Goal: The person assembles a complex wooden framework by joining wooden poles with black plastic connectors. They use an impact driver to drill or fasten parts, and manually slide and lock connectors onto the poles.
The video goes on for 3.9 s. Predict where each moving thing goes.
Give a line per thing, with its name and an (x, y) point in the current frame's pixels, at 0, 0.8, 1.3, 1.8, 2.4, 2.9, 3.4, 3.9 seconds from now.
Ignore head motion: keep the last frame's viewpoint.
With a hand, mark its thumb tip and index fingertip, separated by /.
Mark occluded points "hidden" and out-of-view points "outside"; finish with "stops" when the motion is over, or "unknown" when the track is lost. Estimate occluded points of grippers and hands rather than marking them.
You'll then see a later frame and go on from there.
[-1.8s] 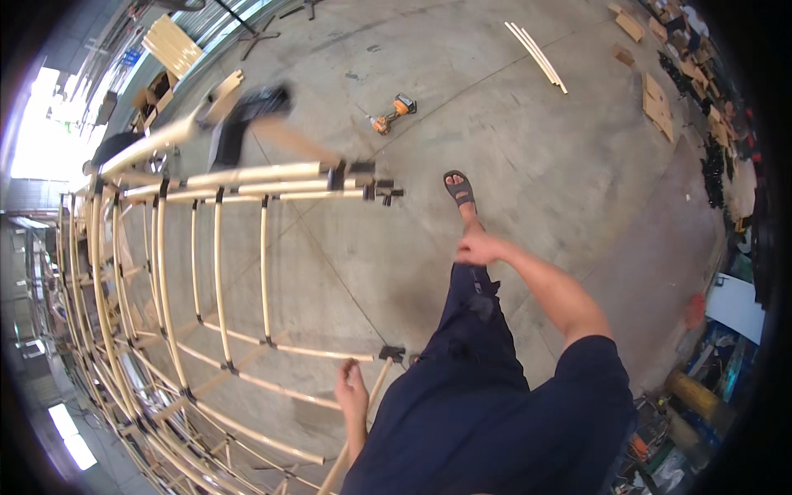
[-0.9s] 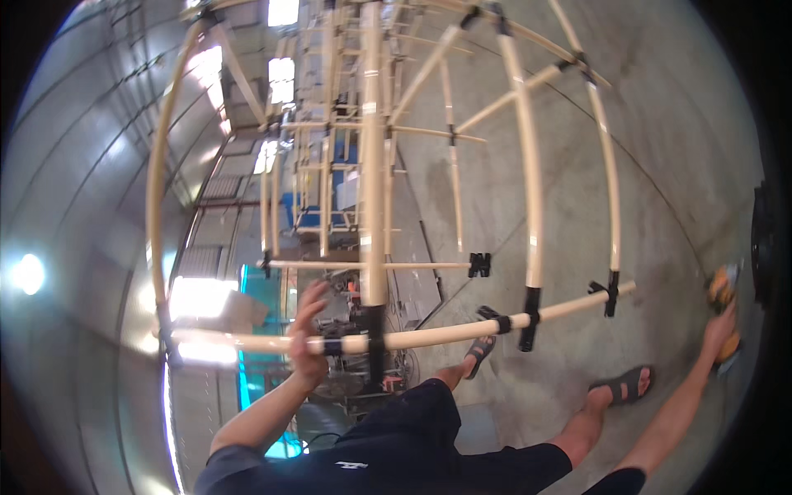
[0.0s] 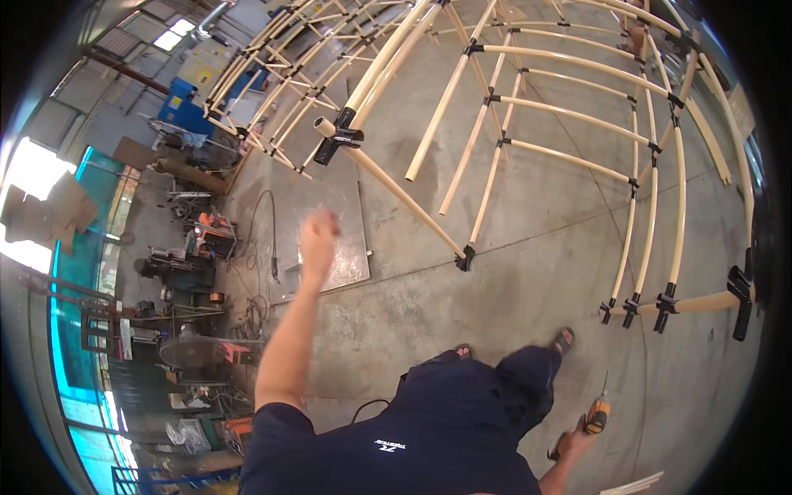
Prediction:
orange cordless impact driver: (595, 418) (448, 184) (274, 218) (292, 193) (368, 137) (374, 142) (377, 137) (388, 136)
left hand: (324, 213)/(334, 219) (324, 131)/(368, 111) (309, 123)/(391, 147) (316, 143)/(368, 181) (301, 154)/(340, 161) (292, 155)/(335, 161) (285, 167)/(331, 177) (293, 160)/(335, 172)
right hand: (584, 416)/(591, 416) (510, 289)/(516, 292) (372, 276)/(373, 281) (331, 201)/(334, 208) (360, 133)/(362, 149) (363, 130)/(365, 146) (374, 124)/(370, 139) (361, 115)/(359, 134)

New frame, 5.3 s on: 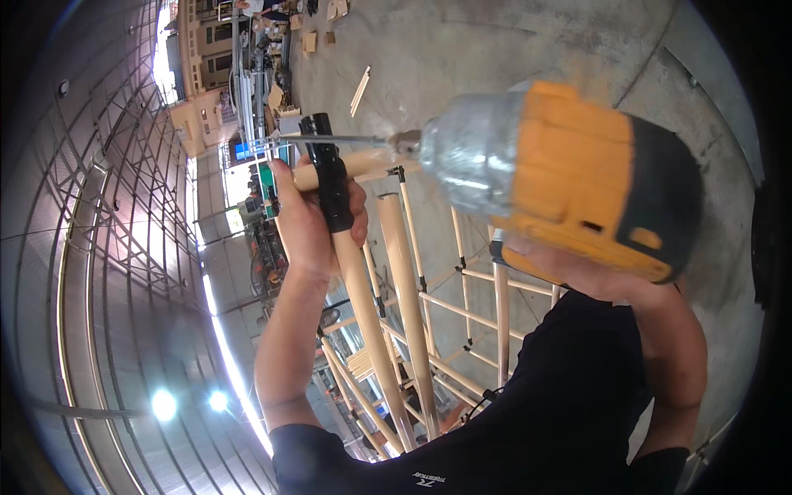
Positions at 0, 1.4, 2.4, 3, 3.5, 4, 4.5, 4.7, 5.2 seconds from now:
orange cordless impact driver: (557, 179) (623, 225) (499, 173) (609, 155) (621, 227) (599, 231) (588, 199) (587, 204) (605, 171)
left hand: (271, 163)/(339, 178) (278, 161)/(342, 158) (288, 166)/(347, 165) (285, 164)/(344, 155) (278, 164)/(339, 157) (286, 164)/(348, 161) (290, 161)/(354, 154) (290, 164)/(351, 156) (285, 162)/(346, 155)
right hand: (522, 252)/(500, 197) (586, 287)/(570, 249) (505, 238)/(475, 156) (561, 222)/(557, 199) (579, 282)/(570, 247) (586, 291)/(566, 240) (588, 277)/(553, 220) (590, 279)/(553, 219) (605, 240)/(575, 197)

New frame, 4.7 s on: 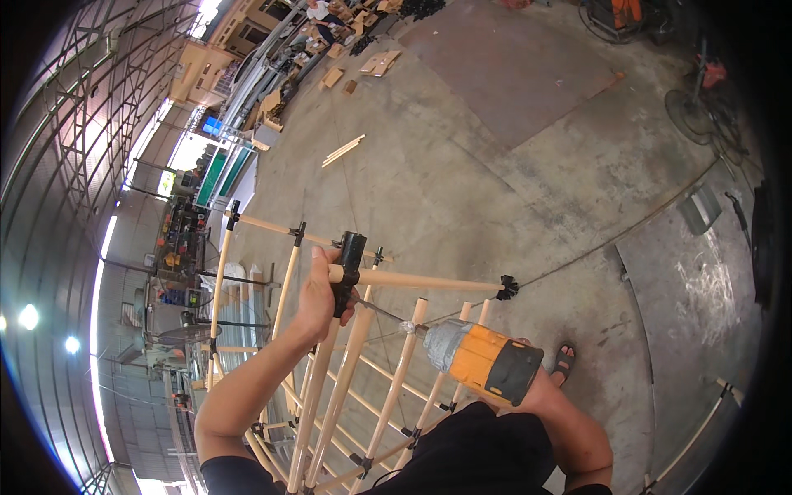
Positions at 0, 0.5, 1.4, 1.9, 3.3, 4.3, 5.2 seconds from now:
orange cordless impact driver: (483, 359) (501, 345) (541, 355) (526, 346) (512, 340) (597, 274) (582, 287)
left hand: (315, 245)/(351, 258) (314, 243)/(350, 256) (338, 286)/(360, 291) (355, 302)/(346, 289) (359, 301)/(343, 284) (519, 318)/(516, 319) (507, 292)/(496, 287)
right hand: (470, 396)/(460, 360) (485, 379)/(477, 353) (515, 375)/(514, 363) (506, 371)/(510, 358) (528, 320)/(512, 311) (608, 288)/(611, 270) (518, 254)/(515, 244)

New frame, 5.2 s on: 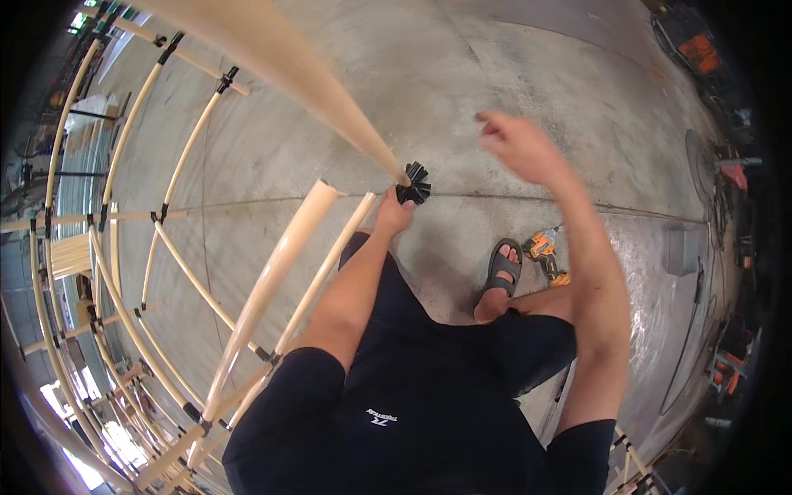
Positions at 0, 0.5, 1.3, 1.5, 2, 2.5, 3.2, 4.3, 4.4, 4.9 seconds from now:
black straight pole connector: (412, 184) (403, 188) (400, 194) (403, 194) (401, 186) (381, 169) (331, 108) (207, 49) (199, 50) (400, 54)
left hand: (408, 200)/(393, 184) (390, 198)/(391, 196) (380, 207)/(385, 203) (387, 205)/(394, 200) (393, 203)/(396, 198) (381, 218)/(385, 200) (259, 203)/(289, 163) (95, 248)/(223, 110) (190, 175)/(248, 106) unknown
right hand: (484, 140)/(482, 120) (408, 172)/(414, 167) (399, 164)/(406, 172) (401, 167)/(406, 178) (398, 159)/(397, 162) (373, 131)/(369, 126) (339, 34)/(353, 45) unknown

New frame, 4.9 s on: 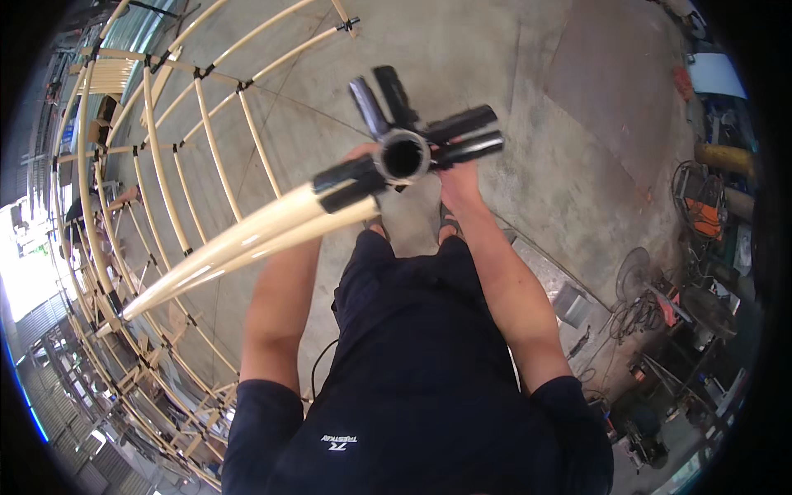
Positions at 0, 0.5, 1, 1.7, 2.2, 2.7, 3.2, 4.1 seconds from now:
black straight pole connector: (432, 172) (452, 180) (444, 150) (429, 156) (427, 139) (417, 162) (408, 182) (411, 176)
left hand: (373, 163)/(385, 155) (439, 167)/(439, 156) (440, 150)/(438, 141) (436, 141)/(429, 128) (418, 181)/(407, 154) (407, 202)/(406, 165) (402, 197)/(401, 167) (397, 179)/(405, 167)
right hand: (438, 138)/(436, 129) (456, 166)/(449, 166) (454, 145)/(448, 149) (438, 172)/(426, 159) (428, 176)/(426, 166) (420, 187)/(418, 187) (420, 178)/(419, 178) (415, 175)/(414, 175)

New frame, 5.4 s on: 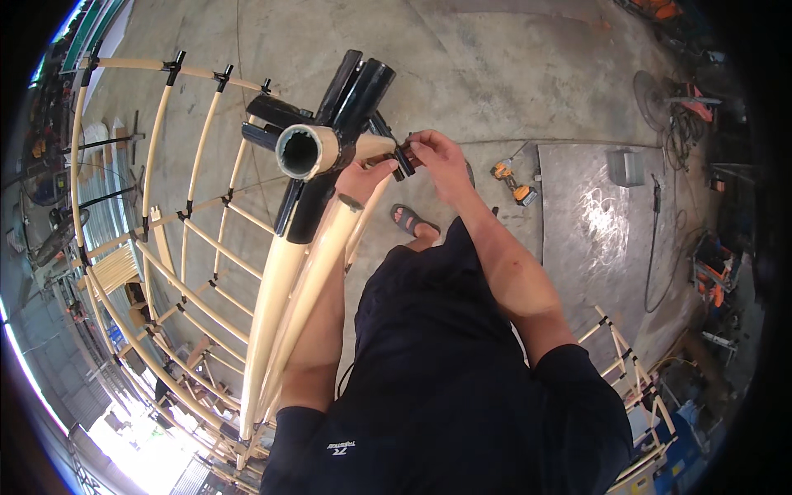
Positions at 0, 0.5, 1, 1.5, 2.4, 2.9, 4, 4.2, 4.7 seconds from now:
black straight pole connector: (392, 146) (389, 142) (386, 140) (390, 141) (387, 144) (389, 145) (405, 142) (411, 144) (405, 149)
left hand: (394, 165)/(392, 149) (382, 159)/(382, 146) (374, 160)/(368, 156) (370, 154)/(369, 151) (380, 174)/(374, 157) (384, 173)/(378, 158) (394, 176)/(382, 152) (399, 177)/(386, 153) (399, 177)/(389, 154)
right hand: (415, 142)/(407, 141) (399, 138)/(396, 139) (388, 158)/(394, 139) (387, 157)/(403, 140) (419, 168)/(411, 176) (400, 167)/(398, 164) (416, 161)/(409, 158) (423, 167)/(418, 162) (405, 167)/(403, 155)

